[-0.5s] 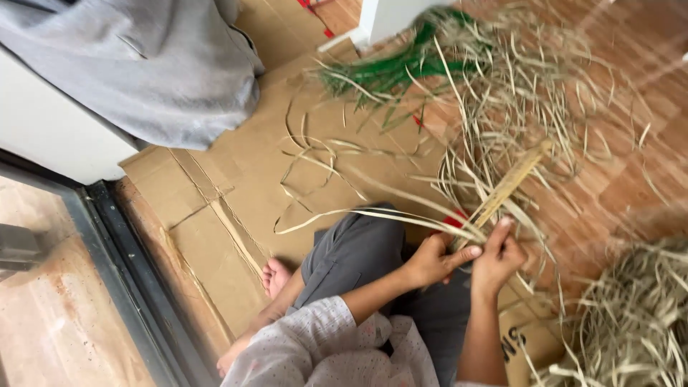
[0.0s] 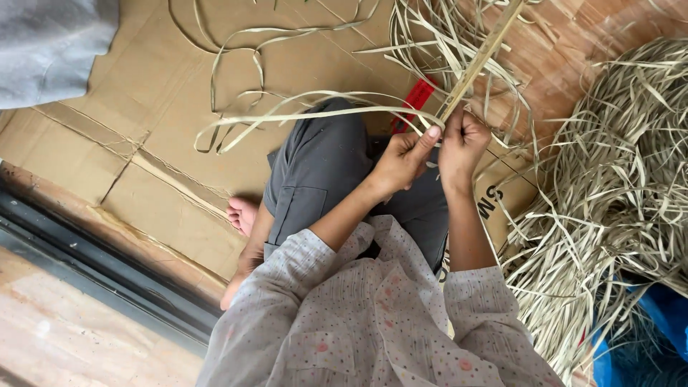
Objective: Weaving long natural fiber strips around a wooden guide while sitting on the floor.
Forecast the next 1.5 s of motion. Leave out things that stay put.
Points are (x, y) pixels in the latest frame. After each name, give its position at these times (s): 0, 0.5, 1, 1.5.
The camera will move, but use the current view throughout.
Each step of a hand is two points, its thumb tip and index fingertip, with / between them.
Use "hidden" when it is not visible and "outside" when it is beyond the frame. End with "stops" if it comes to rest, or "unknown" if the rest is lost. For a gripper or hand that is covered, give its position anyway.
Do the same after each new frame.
flat wooden guide stick: (464, 84) (446, 103) (437, 83) (442, 86)
small bunch of long pale fiber strips: (342, 108) (350, 126) (330, 117) (362, 110)
left hand: (435, 129)/(423, 163) (435, 166)/(414, 176) (428, 122)/(421, 161) (419, 123)/(414, 160)
right hand: (458, 106)/(446, 137) (460, 108)/(451, 142) (440, 109)/(429, 137) (497, 124)/(486, 159)

